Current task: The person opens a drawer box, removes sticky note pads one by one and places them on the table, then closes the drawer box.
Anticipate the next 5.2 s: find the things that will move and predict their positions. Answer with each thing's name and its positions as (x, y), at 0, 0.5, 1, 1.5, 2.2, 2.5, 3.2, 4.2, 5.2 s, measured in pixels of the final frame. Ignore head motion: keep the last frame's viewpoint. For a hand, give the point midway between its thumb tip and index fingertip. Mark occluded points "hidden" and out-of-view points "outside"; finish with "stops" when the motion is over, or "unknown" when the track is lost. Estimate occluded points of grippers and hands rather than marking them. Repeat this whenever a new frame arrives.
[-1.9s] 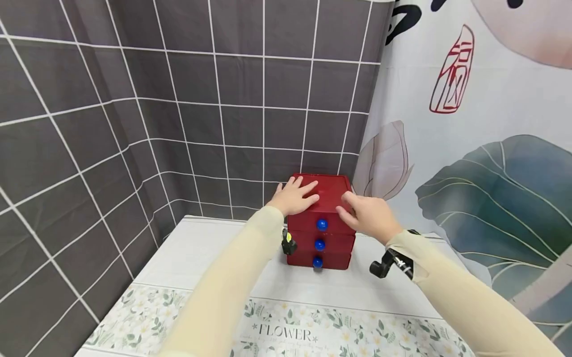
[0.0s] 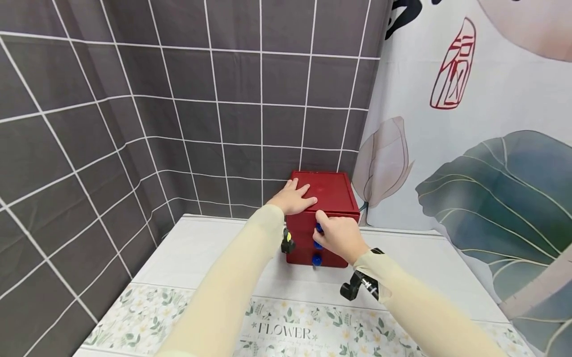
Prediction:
red drawer with blue knob: (318, 227) (319, 229) (319, 231) (320, 234) (319, 238) (320, 239) stops
right hand: (324, 228) (324, 232) (325, 235) (325, 238) (326, 241) (327, 243) (327, 247) (329, 250) (324, 248)

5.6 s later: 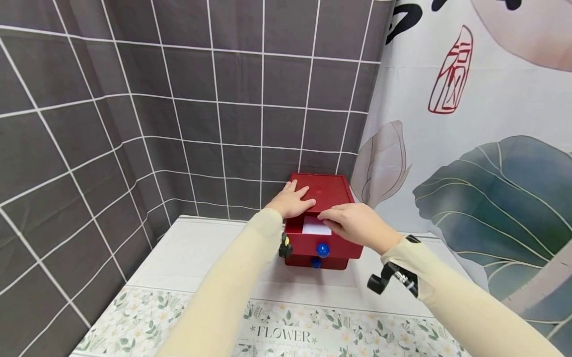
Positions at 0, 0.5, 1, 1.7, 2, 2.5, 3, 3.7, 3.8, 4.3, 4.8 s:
pale blue sticky note pad: (316, 226) (316, 226) (309, 228) (310, 227) (309, 227) (311, 226) (320, 223) (329, 222) (330, 221) (341, 214) (347, 203)
right hand: (327, 223) (320, 232) (322, 233) (325, 234) (325, 235) (324, 236) (330, 226) (337, 219) (339, 216) (350, 206) (362, 196)

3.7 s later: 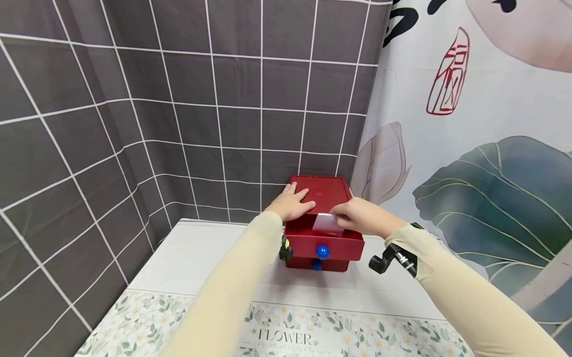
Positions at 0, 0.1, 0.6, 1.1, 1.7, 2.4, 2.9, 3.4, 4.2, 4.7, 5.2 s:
pale blue sticky note pad: (327, 223) (329, 222) (339, 215) (346, 204) (365, 201) (379, 213) (375, 231) (371, 238) (368, 246) (367, 254) (363, 263)
right hand: (337, 221) (339, 218) (350, 208) (361, 197) (382, 194) (394, 208) (386, 228) (379, 238) (378, 250) (376, 257) (375, 268)

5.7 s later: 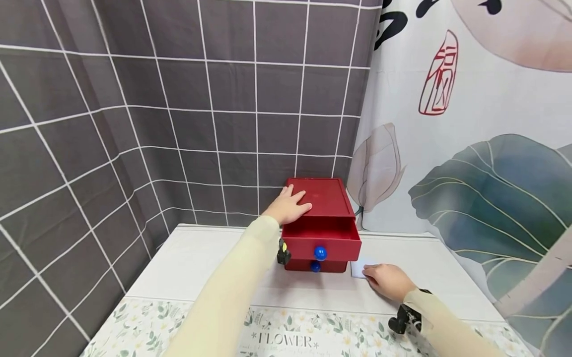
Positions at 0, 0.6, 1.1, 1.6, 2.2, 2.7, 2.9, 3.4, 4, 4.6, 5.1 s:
red drawer with blue knob: (320, 246) (320, 246) (320, 246) (320, 246) (320, 246) (320, 246) (320, 246) (320, 246) (320, 244) (319, 237) (318, 232)
right hand: (370, 278) (367, 271) (369, 268) (384, 256) (389, 254) (361, 251) (343, 256) (321, 255) (321, 253) (320, 243) (319, 237)

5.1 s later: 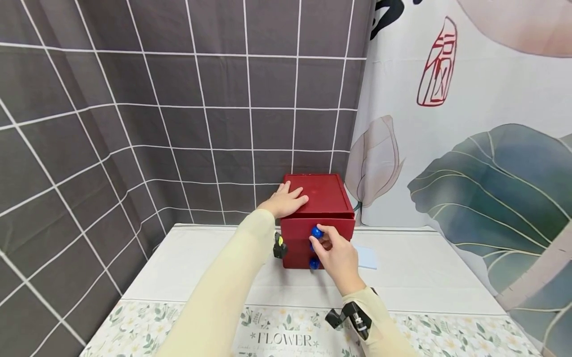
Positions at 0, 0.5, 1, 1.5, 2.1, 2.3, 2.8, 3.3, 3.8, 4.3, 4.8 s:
right hand: (317, 234) (318, 230) (317, 228) (317, 227) (322, 230) (327, 238) (317, 249) (318, 247) (318, 247) (318, 252) (319, 257)

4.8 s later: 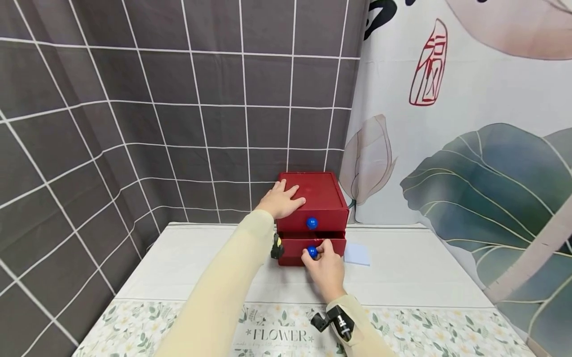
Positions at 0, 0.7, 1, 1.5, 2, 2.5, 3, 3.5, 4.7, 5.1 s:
red drawer with blue knob: (312, 249) (312, 251) (312, 252) (313, 254) (313, 256) (314, 258) stops
right hand: (314, 253) (315, 257) (315, 259) (315, 262) (316, 265) (316, 267) (317, 269) (318, 272) (330, 265) (313, 238)

